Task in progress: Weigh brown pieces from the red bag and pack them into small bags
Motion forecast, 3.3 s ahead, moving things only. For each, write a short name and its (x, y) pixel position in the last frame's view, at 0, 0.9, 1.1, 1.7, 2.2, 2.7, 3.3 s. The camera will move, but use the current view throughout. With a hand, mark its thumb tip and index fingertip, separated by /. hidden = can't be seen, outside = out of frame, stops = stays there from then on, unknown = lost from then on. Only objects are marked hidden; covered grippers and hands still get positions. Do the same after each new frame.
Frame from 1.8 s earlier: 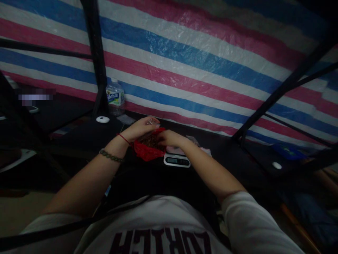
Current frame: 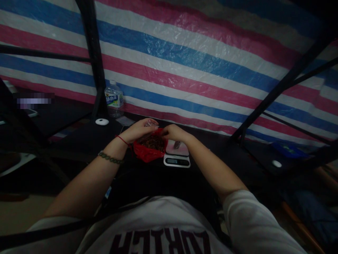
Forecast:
pinch of brown pieces: (163, 135) (178, 140) (178, 140) hidden hidden hidden (177, 143)
pinch of brown pieces: hidden hidden hidden hidden hidden (155, 144) (168, 135)
right hand: (165, 138)/(161, 138) (178, 138)/(175, 139) (179, 139)/(174, 136) (161, 141)/(155, 142) (161, 154)/(154, 149) (158, 150)/(156, 150) (170, 137)/(166, 136)

